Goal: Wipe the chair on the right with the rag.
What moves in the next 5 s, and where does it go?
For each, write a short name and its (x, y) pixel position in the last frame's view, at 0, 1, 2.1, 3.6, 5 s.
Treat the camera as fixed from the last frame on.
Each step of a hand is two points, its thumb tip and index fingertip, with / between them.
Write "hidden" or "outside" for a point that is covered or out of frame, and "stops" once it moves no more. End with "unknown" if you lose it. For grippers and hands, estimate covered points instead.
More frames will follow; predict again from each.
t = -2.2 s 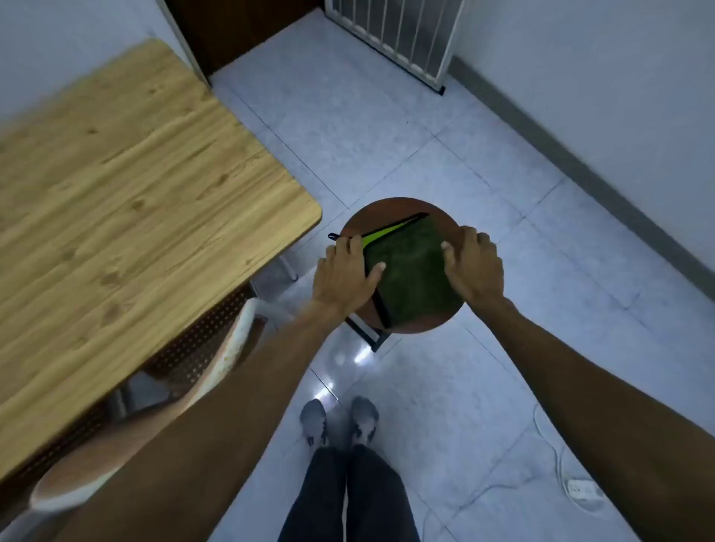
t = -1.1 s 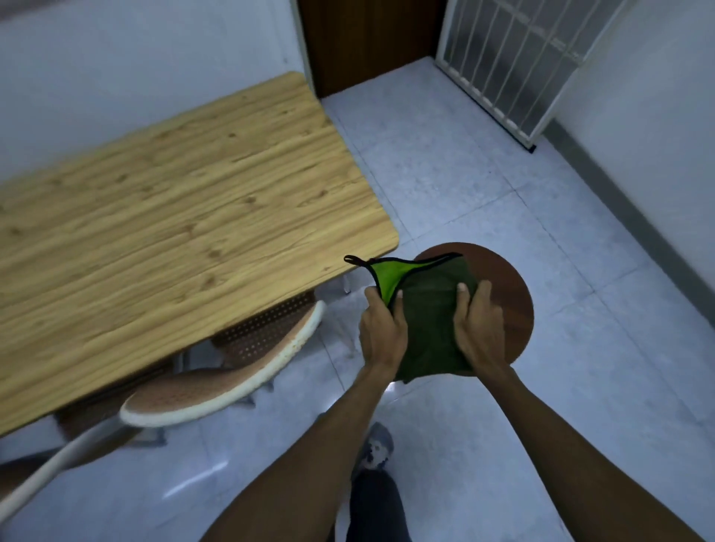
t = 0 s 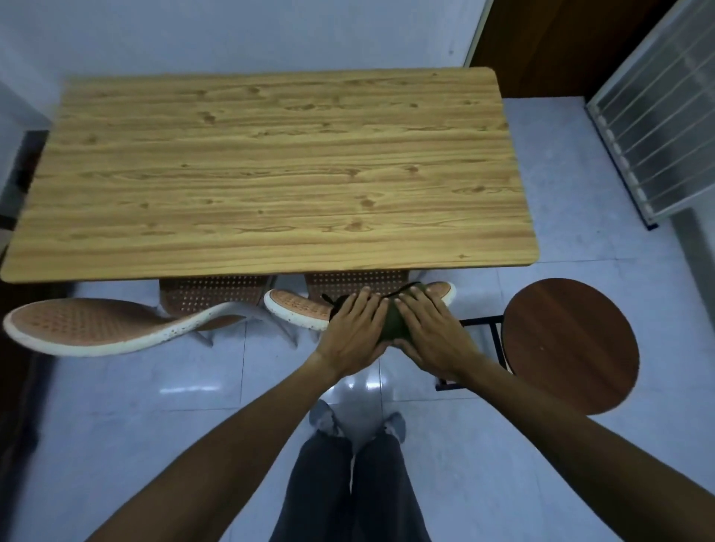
green rag with black trim: (391, 318) (278, 307) (412, 309) (370, 320) (337, 307)
left hand: (390, 340)/(379, 304) (258, 338)/(242, 286) (327, 331)/(310, 294) (329, 347)/(301, 291) (335, 330)/(300, 284)
right hand: (394, 338)/(402, 303) (261, 318)/(265, 296) (387, 314)/(392, 291) (335, 327)/(354, 299) (312, 293)/(316, 297)

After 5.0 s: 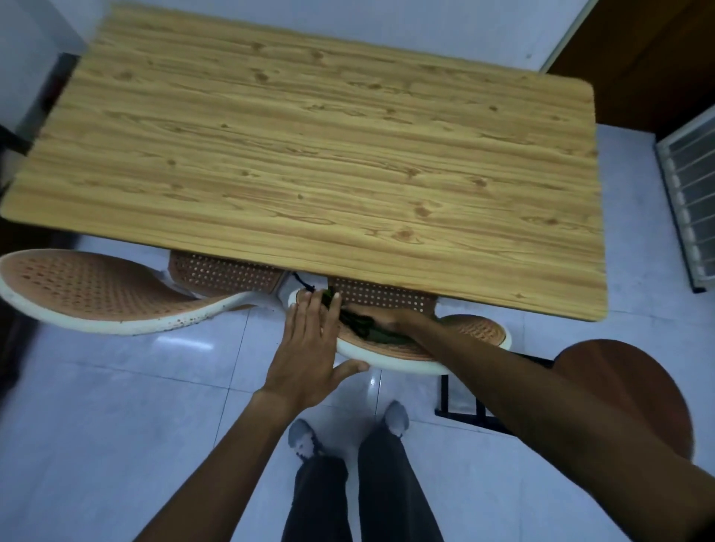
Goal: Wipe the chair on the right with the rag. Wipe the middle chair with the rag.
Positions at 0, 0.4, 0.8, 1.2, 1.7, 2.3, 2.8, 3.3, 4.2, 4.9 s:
green rag with black trim: (369, 327) (466, 332) (449, 346) (412, 355) (382, 351) (286, 312) (168, 317) (194, 311) (80, 314) (29, 300)
left hand: (368, 361)/(334, 296) (368, 361)/(333, 299) (365, 361)/(333, 300) (388, 344)/(365, 320) (338, 321)/(331, 317) (235, 302)/(235, 294) (121, 312)/(108, 305) (123, 313)/(106, 292) (113, 341)/(134, 307) (51, 331)/(70, 295)
right hand: (345, 307)/(346, 310) (427, 321)/(438, 330) (415, 380)/(423, 340) (456, 352)/(473, 335) (425, 348)/(425, 321) (335, 313)/(330, 274) (213, 310)/(216, 283) (202, 288)/(206, 290) (148, 338)/(155, 302) (200, 292)/(219, 299)

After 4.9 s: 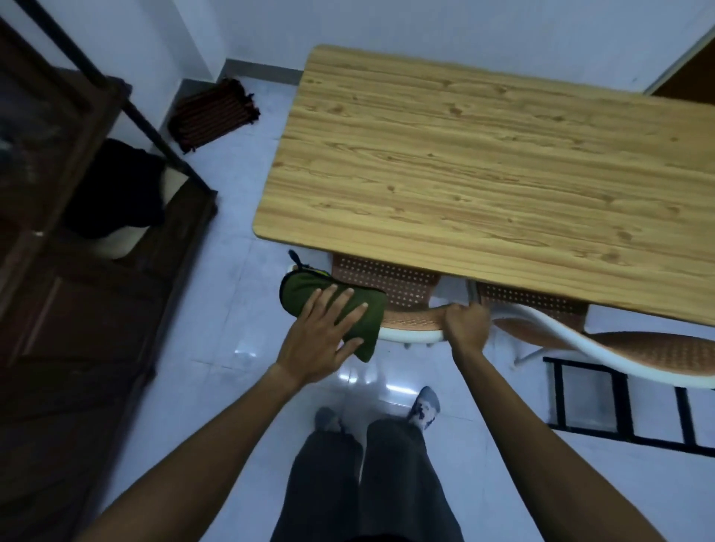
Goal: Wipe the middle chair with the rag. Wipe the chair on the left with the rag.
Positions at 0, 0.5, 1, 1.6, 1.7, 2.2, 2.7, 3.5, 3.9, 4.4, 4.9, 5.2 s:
green rag with black trim: (333, 310) (309, 294) (381, 326) (307, 292) (306, 288) (300, 272) (338, 310) (297, 277) (306, 285) (370, 325) (374, 327) (348, 295)
left hand: (358, 336)/(359, 305) (343, 318)/(345, 297) (421, 347)/(422, 318) (315, 279)/(293, 256) (306, 272)/(293, 257) (330, 266)/(314, 273) (385, 308)/(370, 289) (316, 262)/(316, 259) (326, 278)/(322, 270) (430, 344)/(423, 303) (323, 297)/(312, 268) (323, 299)/(311, 269)
right hand: (457, 306)/(461, 312) (466, 310)/(480, 295) (462, 308)/(479, 296) (467, 312)/(478, 294) (470, 311)/(480, 293) (471, 312)/(483, 291) (469, 311)/(478, 293) (471, 313)/(476, 295) (470, 313)/(475, 296) (434, 279)/(452, 259) (344, 303)/(347, 293) (347, 284)/(348, 288)

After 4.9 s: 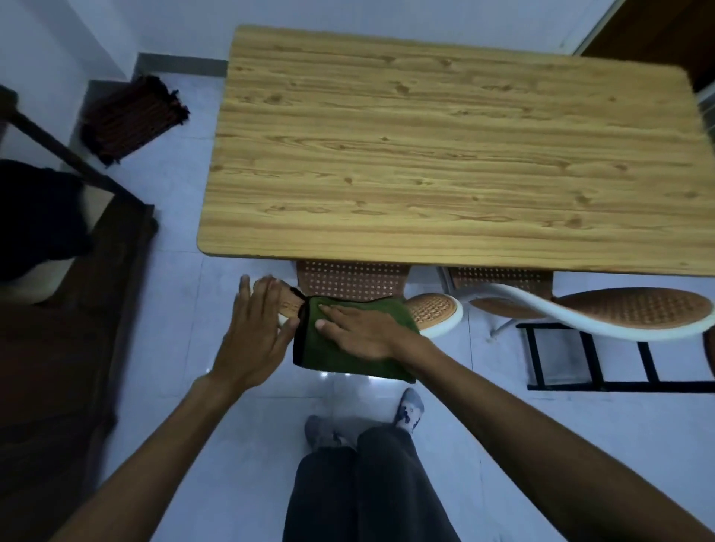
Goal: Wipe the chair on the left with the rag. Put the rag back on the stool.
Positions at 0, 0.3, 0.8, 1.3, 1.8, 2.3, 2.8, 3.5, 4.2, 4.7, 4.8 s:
green rag with black trim: (355, 338) (320, 305) (404, 326) (367, 301) (322, 318) (379, 310) (318, 295) (376, 331) (434, 332) outside outside
left hand: (294, 316)/(275, 284) (293, 317)/(274, 284) (304, 325)/(279, 283) (306, 326)/(285, 288) (317, 352)/(283, 280) (312, 338)/(279, 282) (311, 337)/(278, 281) (316, 319)/(296, 293) (399, 299)/(398, 297) outside/(712, 300) outside
right hand: (318, 319)/(320, 305) (317, 293)/(319, 297) (357, 307)/(364, 309) (364, 296)/(371, 300) (296, 297)/(298, 294) (410, 306)/(396, 279) (319, 286)/(336, 293) (346, 357)/(357, 310) (494, 314)/(484, 323) outside outside

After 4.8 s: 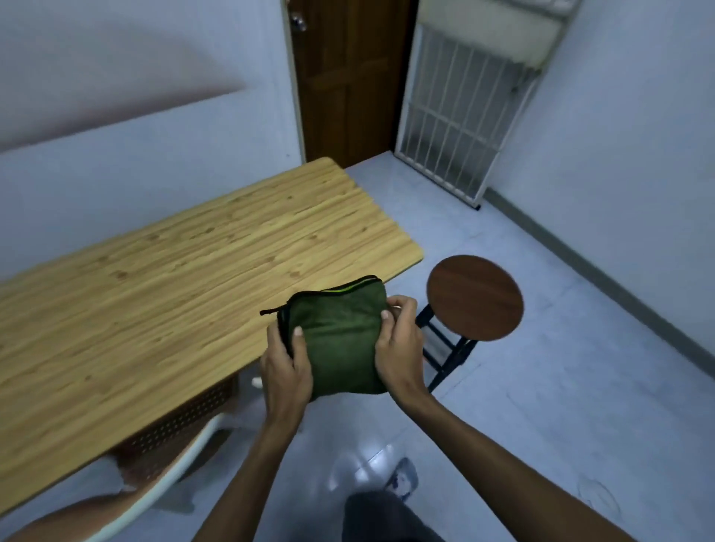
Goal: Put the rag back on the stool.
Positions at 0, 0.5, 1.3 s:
green rag with black trim: (338, 338) (480, 262) (503, 258)
left hand: (297, 328)/(293, 322) (449, 242)/(448, 237) (484, 247)/(467, 239)
right hand: (388, 312)/(386, 304) (526, 250)/(522, 240) (531, 240)/(527, 234)

